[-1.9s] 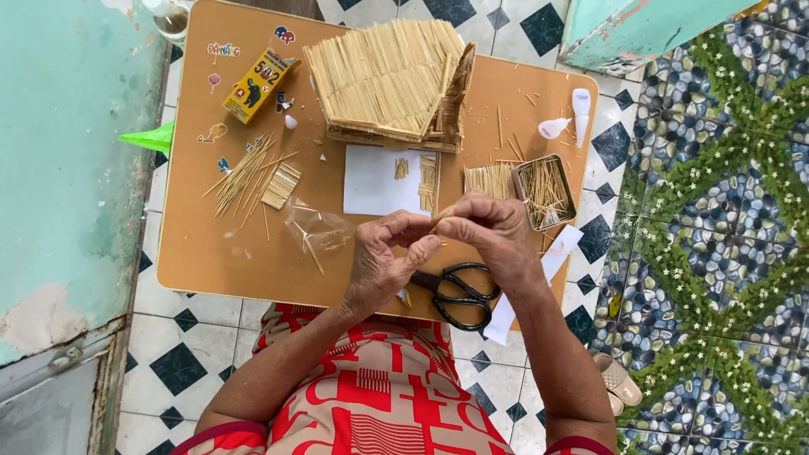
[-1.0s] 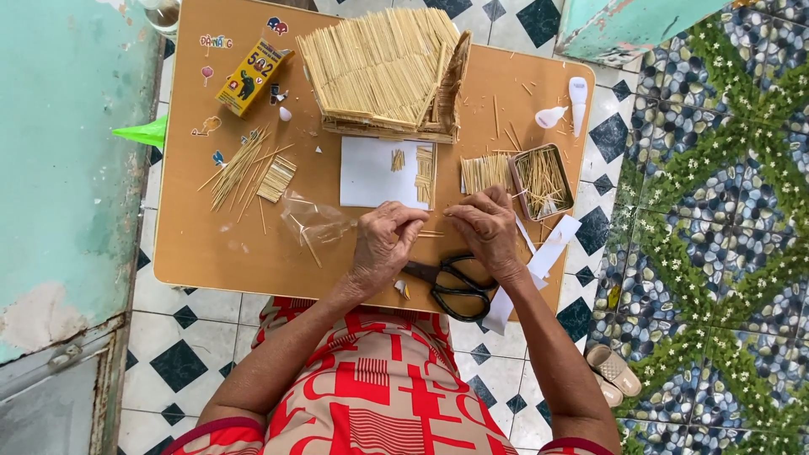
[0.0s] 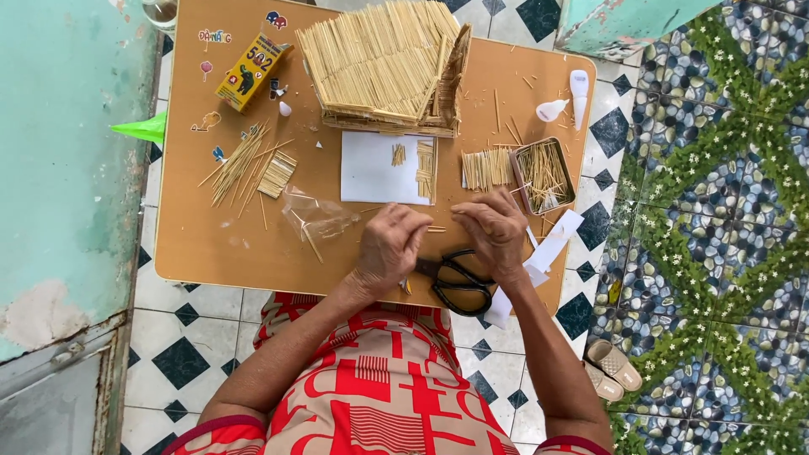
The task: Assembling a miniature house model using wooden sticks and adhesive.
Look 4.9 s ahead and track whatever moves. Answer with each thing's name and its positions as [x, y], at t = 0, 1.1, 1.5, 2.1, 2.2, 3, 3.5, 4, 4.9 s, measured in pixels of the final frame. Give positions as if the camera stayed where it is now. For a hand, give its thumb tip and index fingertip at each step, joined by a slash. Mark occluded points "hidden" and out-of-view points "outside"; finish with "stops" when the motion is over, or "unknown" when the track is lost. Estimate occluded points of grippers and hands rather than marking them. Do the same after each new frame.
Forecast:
left hand: [425, 223]/[431, 225] [418, 229]/[423, 226] [413, 230]/[418, 230] [413, 232]/[418, 230] [414, 233]/[419, 231] [414, 231]/[418, 232] [414, 231]/[418, 232] [416, 231]/[419, 228] [433, 231]/[442, 237]
right hand: [450, 213]/[451, 210] [442, 216]/[441, 213] [430, 215]/[432, 213] [433, 216]/[436, 214] [433, 216]/[435, 213] [432, 216]/[435, 216] [434, 216]/[436, 215] [435, 215]/[436, 214] [420, 222]/[426, 217]

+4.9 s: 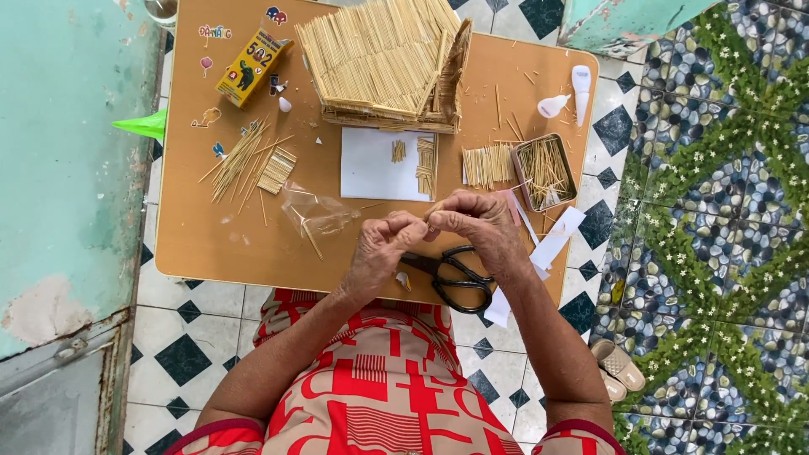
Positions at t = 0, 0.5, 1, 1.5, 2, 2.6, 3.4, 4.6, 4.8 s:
left hand: [432, 227]/[440, 232] [430, 226]/[427, 230] [422, 235]/[441, 229] [411, 225]/[424, 218] [430, 222]/[431, 217] [437, 213]/[431, 218] [420, 213]/[423, 215] [430, 223]/[447, 229] [439, 233]/[440, 232]
right hand: [418, 217]/[425, 212] [418, 222]/[423, 213] [422, 219]/[427, 213] [430, 215]/[431, 211] [431, 213]/[433, 211] [432, 214]/[433, 213] [438, 215]/[441, 214] [431, 230]/[434, 224] [427, 233]/[432, 224]

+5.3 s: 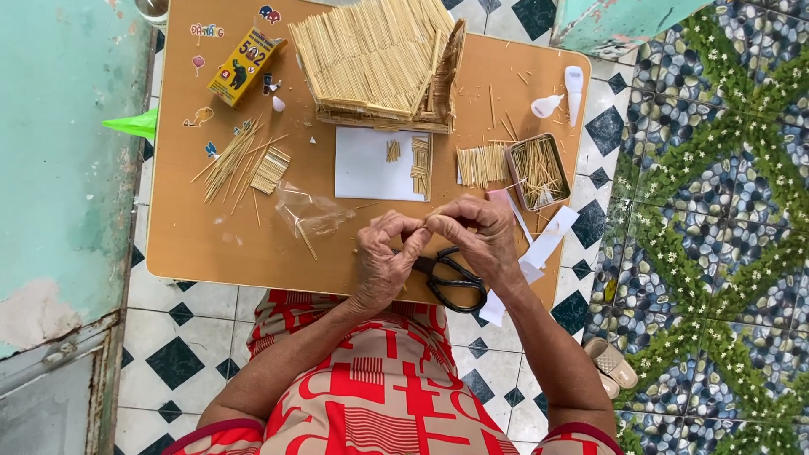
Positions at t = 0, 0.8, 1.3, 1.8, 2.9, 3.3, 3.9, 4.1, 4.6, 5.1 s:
black scissors: [437, 272] [437, 272] [437, 272] [437, 272] [438, 269] [437, 268] [437, 268] [437, 271] [467, 276] [556, 223]
small bunch of wooden sticks: [425, 222] [429, 221] [433, 215] [433, 214] [418, 197] [409, 198] [427, 205] [442, 206] [465, 189] [491, 156]
left hand: [434, 229]/[429, 231] [442, 224]/[446, 215] [437, 217]/[439, 214] [440, 219]/[440, 217] [420, 200]/[424, 203] [413, 204]/[418, 205] [432, 214]/[432, 212] [446, 213]/[444, 208] [459, 195]/[464, 195] [483, 164]/[484, 164]
right hand: [427, 221]/[431, 220] [427, 213]/[434, 222] [432, 206]/[434, 216] [431, 203]/[432, 209] [467, 286]/[454, 256] [461, 287]/[455, 256] [457, 288]/[456, 258] [460, 294]/[454, 259] [473, 318]/[470, 281] [531, 280]/[540, 222]

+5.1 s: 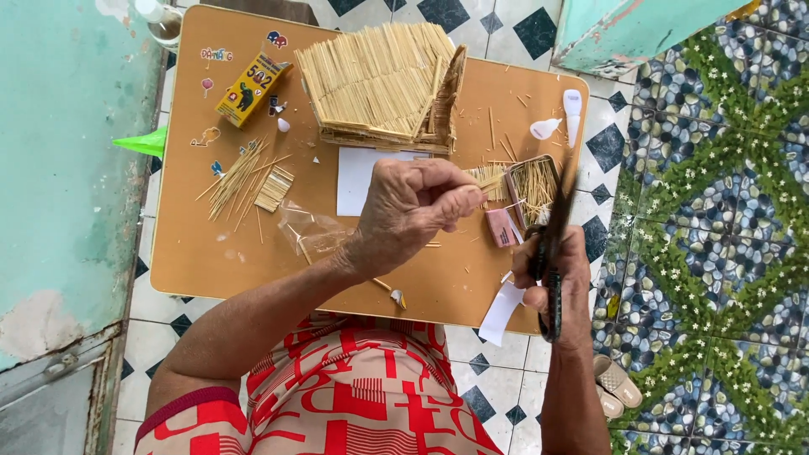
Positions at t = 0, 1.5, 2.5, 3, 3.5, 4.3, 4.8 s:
black scissors: [552, 246] [522, 224] [513, 220] [513, 223] [513, 225] [510, 225] [506, 229]
small bunch of wooden sticks: [487, 185] [503, 184] [490, 184] [490, 187] [492, 190] [485, 188] [479, 189]
left hand: [479, 192]/[480, 192] [496, 183]/[498, 188] [483, 184]/[486, 188] [484, 185]/[485, 194] [487, 187]/[487, 196] [481, 188]/[483, 196] [479, 188]/[476, 194]
right hand: [527, 304]/[537, 245] [508, 296]/[497, 201] [488, 286]/[495, 191] [483, 254]/[493, 194] [498, 241]/[498, 203] [501, 243]/[492, 209] [496, 241]/[483, 222]

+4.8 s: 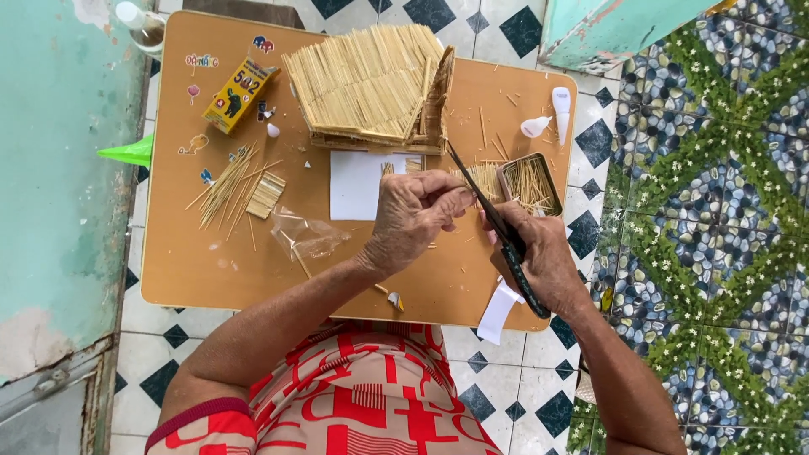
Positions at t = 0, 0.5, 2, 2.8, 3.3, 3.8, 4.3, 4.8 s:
black scissors: [501, 230] [529, 226] [439, 285] stops
small bunch of wooden sticks: [473, 191] [474, 191] [373, 203] [388, 214] [410, 238] [417, 238] stops
left hand: [473, 191]/[470, 196] [468, 188]/[472, 193] [369, 202]/[374, 206] [387, 213]/[392, 218] [418, 236]/[420, 241] [419, 240]/[422, 245] [425, 237]/[429, 239] [424, 237]/[426, 239]
right hand: [491, 243]/[478, 224] [498, 234]/[502, 222] [457, 299]/[439, 272] [454, 272]/[450, 261] [412, 237]/[408, 229] [419, 233]/[420, 238] [422, 228]/[427, 237] [422, 228]/[426, 236]

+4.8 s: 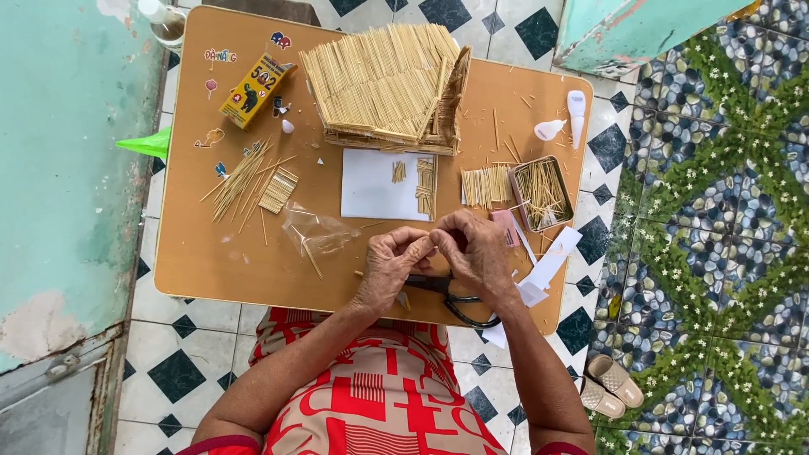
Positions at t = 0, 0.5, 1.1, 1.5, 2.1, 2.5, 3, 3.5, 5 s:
small bunch of wooden sticks: [432, 234] [430, 234] [424, 219] [423, 211] [421, 207] [398, 204] hidden hidden hidden
left hand: [435, 237]/[437, 239] [430, 236]/[431, 239] [422, 219]/[427, 224] [419, 211]/[425, 218] [417, 206]/[422, 216] [391, 202]/[396, 209] [384, 173]/[379, 177] [385, 170]/[379, 172] [376, 167]/[373, 177]
right hand: [433, 228]/[438, 236] [432, 231]/[433, 232] [428, 220]/[429, 225] [430, 209]/[428, 216] [425, 206]/[426, 215] [432, 205]/[431, 209] [420, 195]/[416, 173] [406, 208]/[410, 168] [388, 206]/[391, 167]

